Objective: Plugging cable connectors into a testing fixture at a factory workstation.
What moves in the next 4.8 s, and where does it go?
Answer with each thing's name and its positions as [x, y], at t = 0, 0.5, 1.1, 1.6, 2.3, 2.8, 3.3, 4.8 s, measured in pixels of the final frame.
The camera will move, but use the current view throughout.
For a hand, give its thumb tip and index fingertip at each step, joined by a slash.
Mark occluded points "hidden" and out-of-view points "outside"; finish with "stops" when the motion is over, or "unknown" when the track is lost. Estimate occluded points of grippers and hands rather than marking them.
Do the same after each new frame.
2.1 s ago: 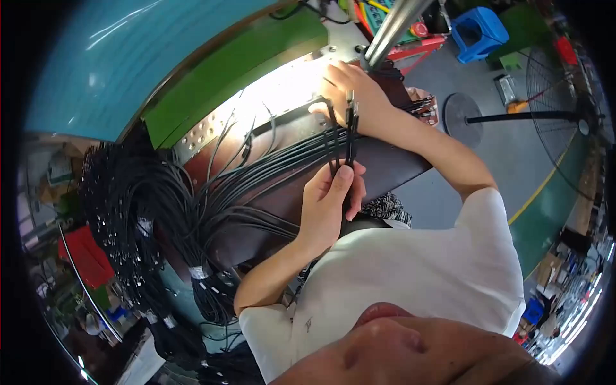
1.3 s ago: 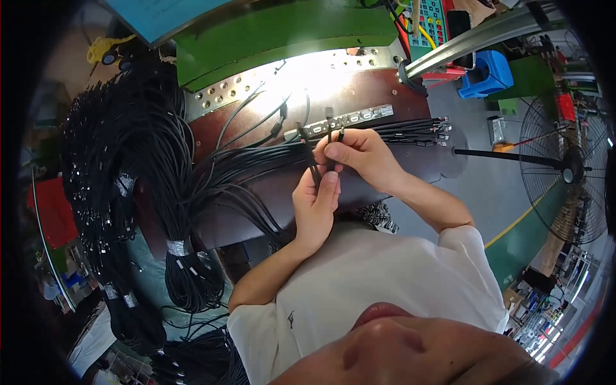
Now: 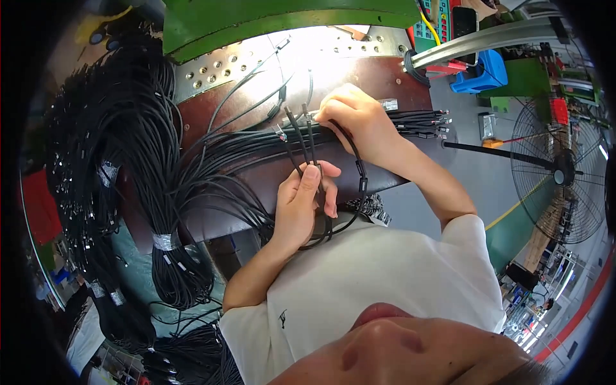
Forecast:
slotted metal fixture bar: hidden hidden [272, 12] [272, 12] [272, 12] [272, 12] [304, 9] [329, 60]
small bunch of black cables: [312, 159] [326, 165] [332, 156] [358, 158] [366, 147] [357, 141] stops
small bunch of black cables: [277, 98] [277, 98] [277, 98] [277, 98] [277, 98] [299, 54] [294, 62] [409, 123]
left hand: [309, 165]/[334, 171] [329, 168]/[350, 172] [314, 156]/[343, 181] [337, 175]/[335, 181] [238, 40]/[247, 53] [298, 5]/[315, 9] [288, 2]/[311, 15] [405, 162]/[400, 156]
right hand: [327, 125]/[326, 118] [348, 117]/[349, 106] [347, 126]/[338, 113] [378, 114]/[370, 100] [355, 119]/[365, 113] [360, 121]/[368, 112] [325, 7]/[322, 2] [456, 144]/[458, 132]

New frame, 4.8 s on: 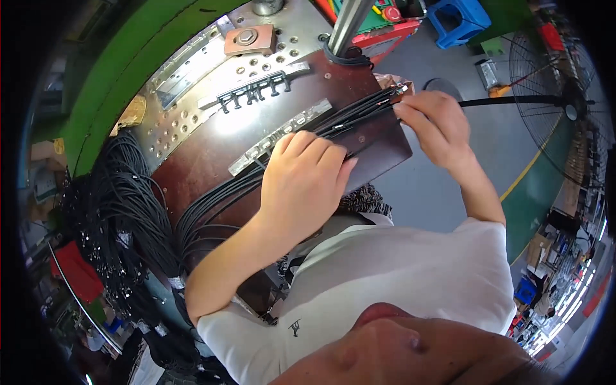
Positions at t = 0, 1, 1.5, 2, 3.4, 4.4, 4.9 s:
slotted metal fixture bar: [279, 137] [265, 138] [230, 101] [205, 74] hidden hidden hidden
slotted metal fixture bar: [255, 86] [255, 86] [255, 86] [255, 86] [255, 86] [255, 86] [280, 88]
small bunch of black cables: [262, 168] [301, 180] [211, 118] [236, 124] stops
small bunch of black cables: [345, 120] [319, 136] [307, 143] [307, 143] [307, 143] [307, 143] hidden
black plastic molding runner: [254, 93] [254, 93] [254, 93] [254, 93] [254, 93] [254, 93] [278, 105]
left hand: [347, 166]/[337, 163] [241, 163]/[233, 144] [177, 64]/[187, 68] [178, 82]/[175, 70] [260, 281]/[267, 267] [255, 245]/[249, 235] [271, 180]/[250, 154]
right hand: [412, 122]/[404, 109] [284, 131]/[271, 122] [201, 61]/[193, 54] [220, 56]/[220, 48] [443, 111]/[444, 98] [390, 168]/[391, 157] [305, 107]/[303, 81]

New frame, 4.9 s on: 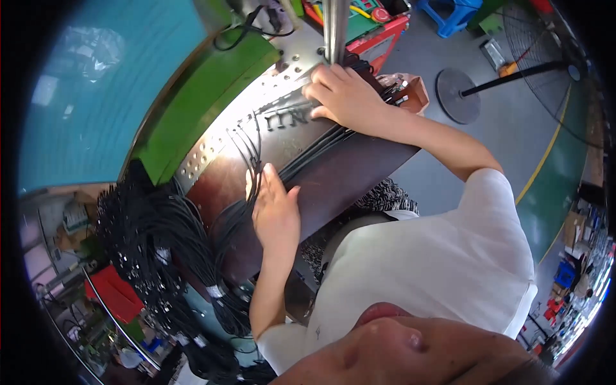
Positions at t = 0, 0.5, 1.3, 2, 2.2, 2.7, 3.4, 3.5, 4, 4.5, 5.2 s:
slotted metal fixture bar: [289, 102] [281, 99] [281, 99] [281, 139] [258, 153] [258, 153] [258, 153] [258, 153] [258, 153] [300, 129] [296, 132]
small bunch of black cables: [250, 149] [250, 149] [250, 149] [250, 149] [250, 149] [250, 149] [250, 149] [250, 149] [250, 149] [250, 149] [250, 125]
small bunch of black cables: hidden [315, 150] [308, 148] [295, 178] [293, 186] [290, 187] [297, 178] [298, 175] [308, 170] [322, 168] [324, 165]
left hand: [294, 187]/[270, 165] [275, 187]/[280, 187] [320, 173]/[332, 166] [299, 189]/[317, 186] [301, 200]/[320, 197] [299, 197]/[319, 199] [290, 185]/[322, 188] [293, 183]/[325, 186] [312, 176]/[330, 197] [273, 149]/[282, 137] [208, 96]/[228, 86]
right hand: [314, 115]/[308, 92] [400, 140]/[401, 129] [306, 142]/[291, 156] [310, 138]/[299, 129] [300, 140]/[290, 137] [290, 141]/[284, 135] [303, 133]/[299, 128] [303, 135]/[295, 129] [324, 124]/[317, 119] [335, 119]/[332, 111] [314, 97]/[298, 94]

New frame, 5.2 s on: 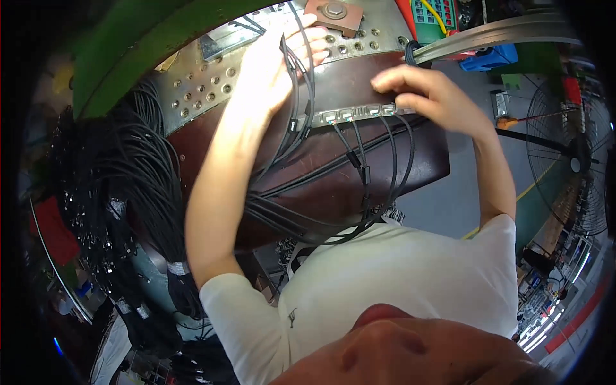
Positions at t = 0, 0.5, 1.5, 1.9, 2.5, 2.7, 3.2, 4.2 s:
slotted metal fixture bar: [248, 33] [270, 22] [316, 79] stops
slotted metal fixture bar: [361, 113] [361, 113] [351, 124] [341, 126] hidden hidden hidden hidden
small bunch of black cables: [300, 77] [283, 93] [367, 151] stops
small bunch of black cables: [375, 162] [375, 162] [364, 190] [369, 179] [290, 81] [305, 81] stops
left hand: [269, 20]/[299, 22] [258, 26]/[299, 31] [310, 148]/[308, 127] [307, 145]/[304, 128] [271, 22]/[279, 33] [248, 34]/[251, 44] [242, 30]/[235, 18] [232, 41]/[215, 32]
right hand: [394, 88]/[380, 74] [290, 13]/[286, 10] [357, 141]/[364, 138] [360, 124]/[358, 110] outside [299, 2]/outside [314, 19]/[317, 9] unknown

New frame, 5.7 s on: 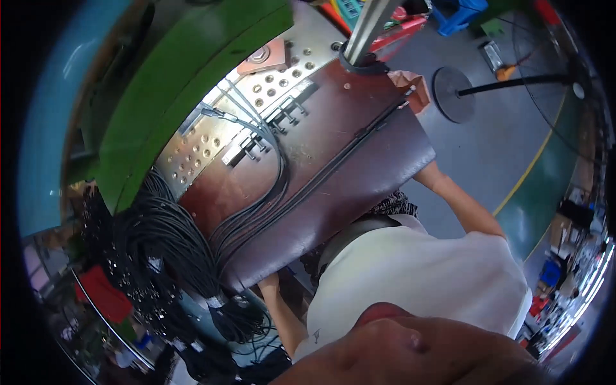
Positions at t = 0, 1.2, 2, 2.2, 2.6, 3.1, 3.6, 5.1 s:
small bunch of black cables: [346, 152] [355, 172] [317, 165] [302, 172] [299, 178] [271, 206] [443, 277] [443, 277]
taped bundle of black cables: [191, 258] [191, 258] [191, 258] [191, 258] [186, 247] [157, 225] [171, 263] [184, 250]
left hand: [269, 252]/[264, 246] [433, 122]/[427, 110] [382, 144]/[378, 124] [356, 152]/[351, 150] [218, 249]/[199, 241] [187, 242]/[177, 235] [175, 276]/[167, 281] unknown
right hand: [399, 159]/[398, 149] [441, 110]/[440, 105] [400, 112]/[402, 106] [412, 96]/[414, 93] [349, 129]/[346, 118] [332, 153]/[332, 147] [277, 172]/[267, 169] [124, 336]/[121, 320]

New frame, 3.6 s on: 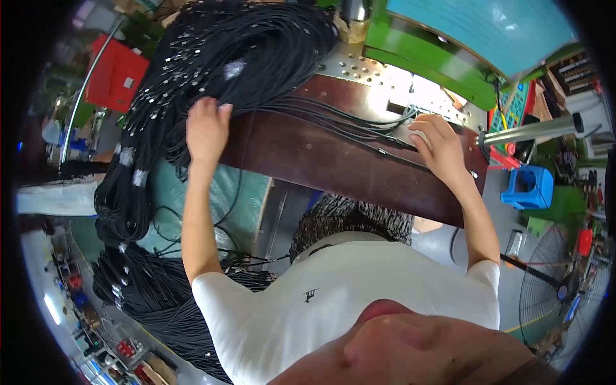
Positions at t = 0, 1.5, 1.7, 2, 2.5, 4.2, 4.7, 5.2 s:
taped bundle of black cables: [236, 96] [282, 97] [282, 97] [282, 97] [275, 99] [359, 244] hidden hidden
taped bundle of black cables: hidden [130, 44] [83, 61] [137, 89] [137, 92] hidden hidden hidden
taped bundle of black cables: hidden [145, 296] [145, 296] [153, 288] [163, 277] hidden [413, 259] [451, 195]
right hand: [413, 138]/[415, 129] [126, 70]/[135, 66] [103, 26]/[113, 31] [202, 55]/[205, 53] [267, 143]/[232, 120] [551, 205]/[521, 128] [393, 242]/[388, 214] [425, 209]/[415, 178]

